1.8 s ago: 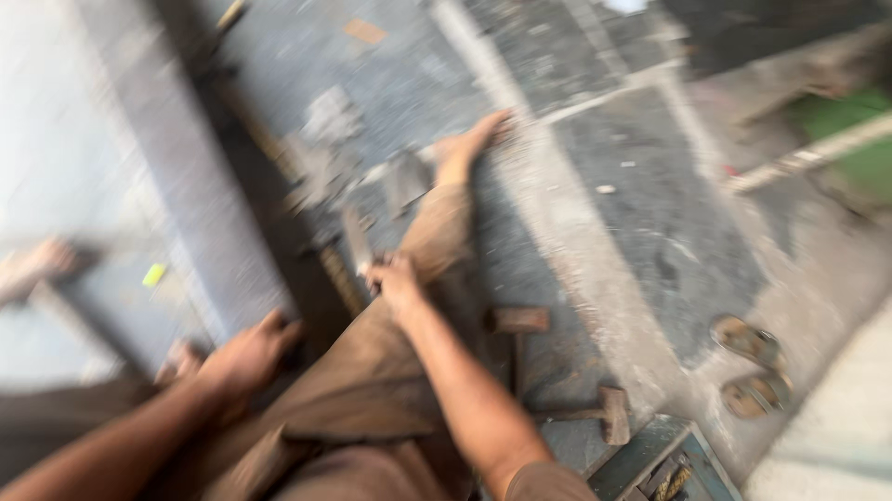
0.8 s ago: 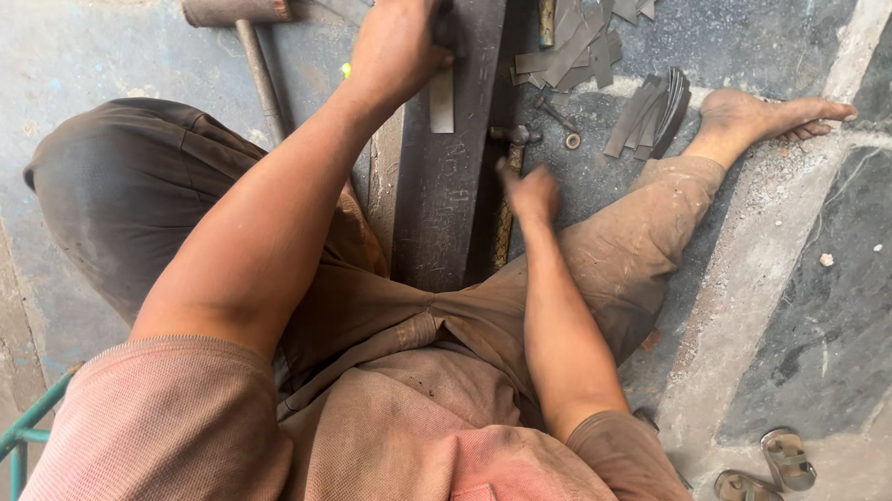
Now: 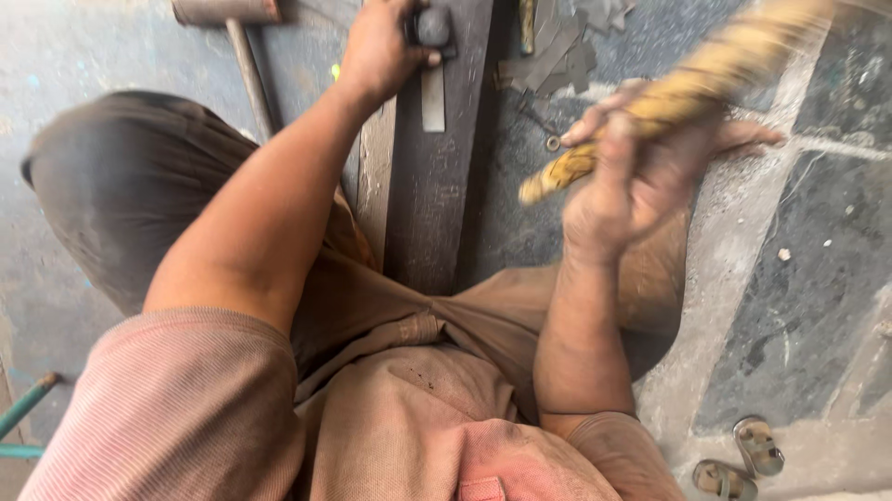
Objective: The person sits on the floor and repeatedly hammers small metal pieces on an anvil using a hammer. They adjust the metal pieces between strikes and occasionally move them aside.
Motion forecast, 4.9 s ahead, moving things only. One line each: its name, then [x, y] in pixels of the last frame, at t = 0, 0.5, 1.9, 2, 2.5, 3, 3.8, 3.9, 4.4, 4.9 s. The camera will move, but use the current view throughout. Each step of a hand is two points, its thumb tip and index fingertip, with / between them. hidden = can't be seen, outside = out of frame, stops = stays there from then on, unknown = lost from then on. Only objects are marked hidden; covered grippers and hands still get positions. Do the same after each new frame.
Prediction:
ball-peen hammer with yellow handle: [690, 90] [618, 78] [530, 167] [511, 179] [503, 202] stops
square metal block with round knob: [432, 28] [432, 40] [434, 163] [429, 207] [425, 278] stops
small gray metal strip: [432, 95] [432, 95] [432, 95] [432, 95] [480, 104] hidden hidden hidden hidden hidden
small gray metal strip: hidden hidden hidden hidden hidden hidden [609, 126] [596, 120] [521, 176] [500, 188]
left hand: [439, 58]/outside [439, 72]/[423, 17] [415, 183]/[417, 132] [408, 203]/[416, 156] [437, 131]/[452, 97] [437, 143]/[448, 92] [469, 133]/[480, 75] [482, 133]/[499, 70] [482, 165]/[473, 161] [467, 187]/[454, 157]
right hand: [607, 131]/[643, 100] [559, 124]/[604, 80] [503, 192]/[515, 183] [493, 194]/[505, 184] [452, 132]/[456, 128] [564, 110]/[577, 118] [614, 140]/[609, 145] [605, 145]/[600, 148] [569, 175]/[557, 168] [525, 170]/[522, 169]

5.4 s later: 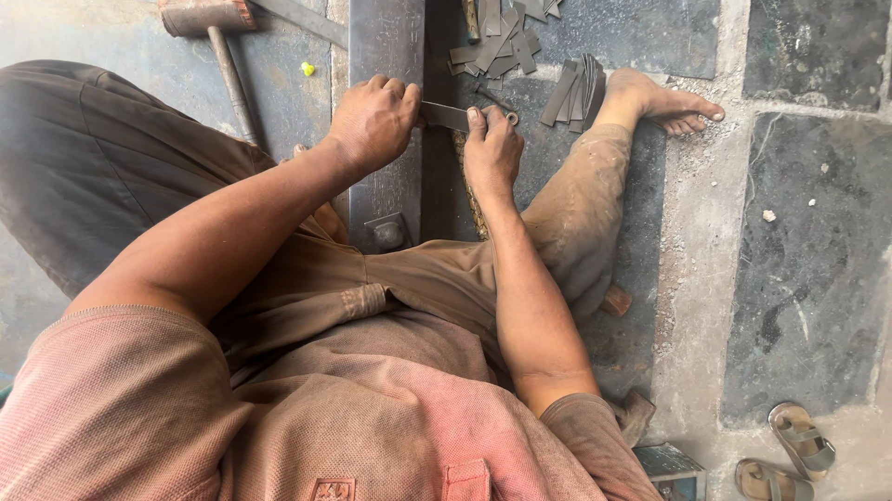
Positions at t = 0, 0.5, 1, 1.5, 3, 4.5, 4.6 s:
ball-peen hammer with yellow handle: [471, 195] [471, 195] [471, 195] [471, 195] [667, 59] [462, 153] [463, 154]
square metal block with round knob: [387, 232] [387, 237] [403, 192] outside [387, 18] [402, 188] [402, 188]
small gray metal strip: [445, 117] [491, 83] [411, 50] [397, 43] stops
left hand: [416, 115]/[406, 99] [375, 220]/[406, 213] [390, 209]/[410, 181] [392, 40]/outside [400, 52]/[380, 12] [391, 111]/[391, 86] [384, 90]/[399, 64]
right hand: [472, 110]/[477, 122] [496, 119]/[490, 117] [416, 102]/[421, 99] [451, 122]/[478, 127] [537, 54]/[545, 55] [446, 155]/[467, 149] [445, 143]/[462, 135]

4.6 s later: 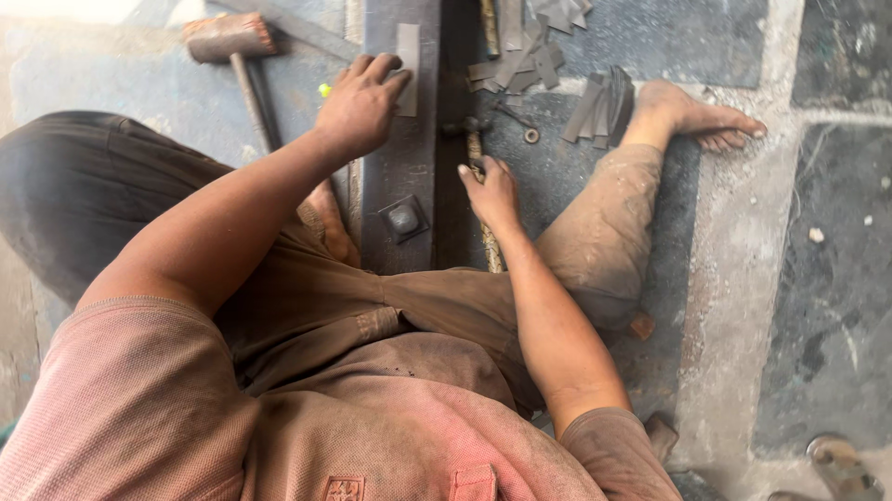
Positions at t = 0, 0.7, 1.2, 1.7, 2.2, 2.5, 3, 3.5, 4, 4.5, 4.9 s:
ball-peen hammer with yellow handle: [478, 174] [490, 200] stops
small gray metal strip: [407, 68] [488, 109] hidden hidden hidden hidden hidden hidden hidden hidden hidden
small gray metal strip: hidden hidden [587, 109] [581, 116] [479, 118] [480, 147] [446, 151] [485, 120] [491, 103] [484, 70] [430, 75]
left hand: [395, 114]/[411, 86] [431, 103]/[435, 57] [436, 109]/[440, 69] [434, 111]/[439, 73] [462, 82]/[463, 91] [465, 130]/[460, 144] [427, 159]/[415, 136] [462, 128]/[442, 119] [463, 118]/[459, 89] [420, 210]/[446, 154] [388, 234]/[421, 228]
right hand: [459, 164]/[478, 154] [486, 133]/[484, 136] [544, 123]/[553, 132] [572, 134]/[582, 145] [512, 130]/[523, 134] [514, 149]/[522, 144] [453, 153]/[459, 160] [502, 122]/[512, 134] [502, 111]/[503, 131] [495, 98]/[487, 104] [434, 121]/[434, 121]

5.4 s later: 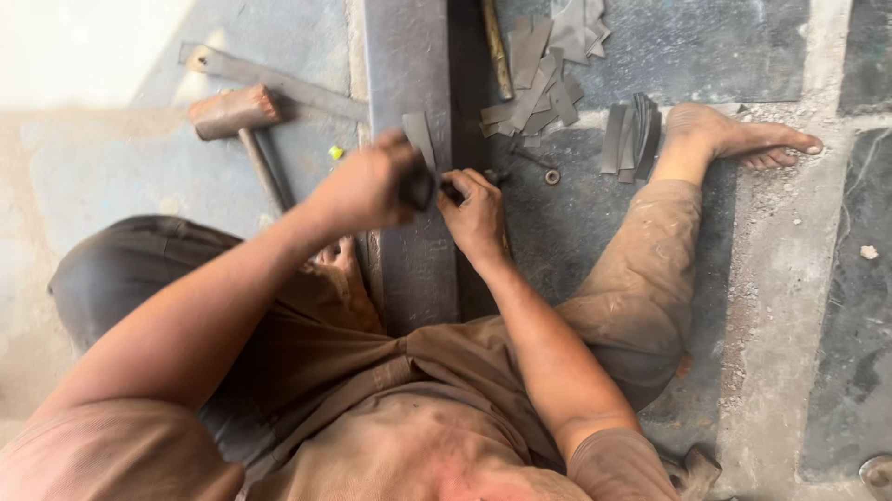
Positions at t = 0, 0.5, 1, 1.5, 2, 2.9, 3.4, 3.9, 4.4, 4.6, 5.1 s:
ball-peen hammer with yellow handle: [502, 216] [499, 238] [495, 202] [576, 197] [755, 294] [494, 182] [692, 358] [519, 216] [511, 224] stops
square metal block with round knob: [415, 188] [410, 116] [411, 112] [412, 111] [422, 143] [420, 166] [420, 190] [420, 226] hidden hidden hidden
small gray metal strip: [418, 143] [413, 167] [413, 167] [413, 167] [413, 167] [413, 167] [413, 167] [413, 167] [413, 167] [413, 167] [521, 128]
left hand: [409, 210]/[417, 171] [414, 136]/[405, 97] [421, 136]/[407, 90] [426, 135]/[408, 91] [431, 158]/[414, 111] [430, 192]/[420, 141] [425, 213]/[415, 161] [417, 243]/[411, 194] [397, 161]/[417, 143] [411, 167]/[417, 149] [438, 179]/[410, 96]
right hand: [436, 190]/[437, 177] [479, 217]/[505, 218] [485, 219]/[494, 207] [507, 193]/[519, 182] [577, 234]/[600, 229] [502, 235]/[516, 213] [552, 269]/[571, 278] [510, 236]/[517, 228] [449, 193]/[460, 185] [437, 192]/[448, 181] [512, 157]/[504, 158]

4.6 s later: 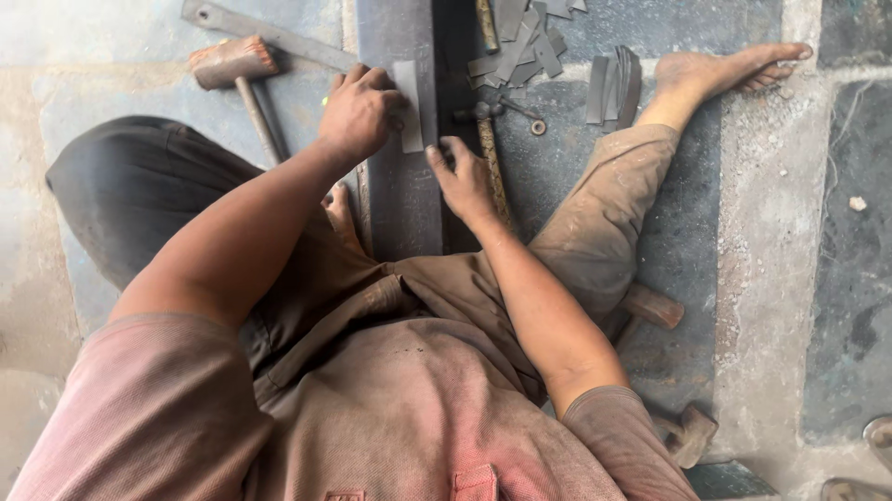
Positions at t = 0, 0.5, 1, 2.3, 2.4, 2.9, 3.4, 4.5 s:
small gray metal strip: [408, 106] [510, 80] [516, 65] stops
small gray metal strip: hidden hidden hidden [596, 124] [568, 133] [536, 152] [521, 143] [551, 138]
left hand: [402, 123]/[408, 106] [430, 140]/[401, 55] [438, 170]/[401, 63] [464, 134]/[465, 74] [474, 139]/[490, 82] [498, 134]/[503, 130] [499, 160]/[494, 132] [525, 153]/[526, 133]
right hand: [429, 148]/[441, 141] [504, 115]/[496, 118] [586, 115]/[607, 120] [638, 123]/[655, 132] [617, 119]/[622, 127] [578, 144]/[565, 149] [544, 149]/[544, 149] [576, 139]/[579, 156]

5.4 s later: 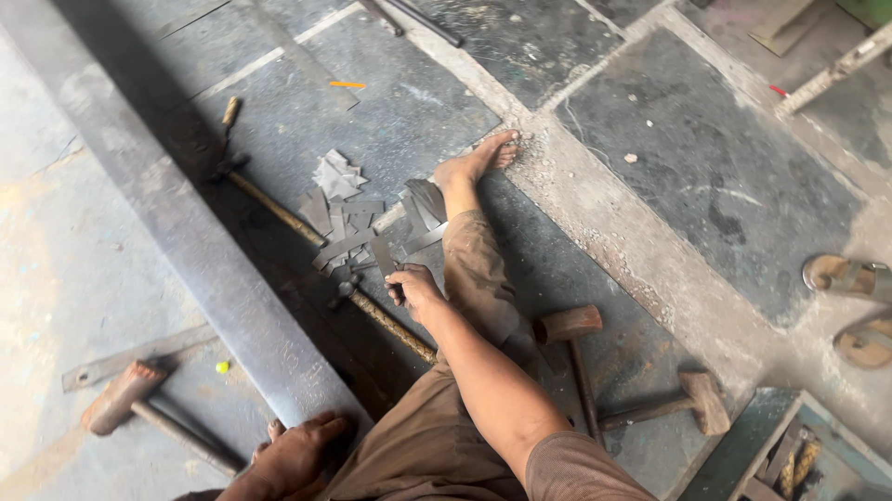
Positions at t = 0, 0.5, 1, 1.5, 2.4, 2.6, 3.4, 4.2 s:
square metal block with round knob: hidden hidden [350, 420] [268, 359] [211, 325] [197, 311] [157, 296] [222, 286]
small gray metal strip: [383, 259] [390, 273] [381, 285] [359, 276] [291, 328] [284, 330] [243, 310] [255, 317]
left hand: [339, 454]/[359, 431] [376, 472]/[382, 443] [353, 450]/[353, 406] [284, 367]/[250, 353] [234, 321]/[207, 330] [216, 307]/[187, 315] [175, 284]/[147, 297] [240, 280]/[200, 268]
right hand: [386, 276]/[390, 277] [388, 284]/[391, 286] [382, 291]/[386, 294] [360, 304]/[359, 290] [310, 359]/[313, 332] [306, 363]/[303, 320] [272, 341]/[276, 300] [389, 330]/[395, 319]

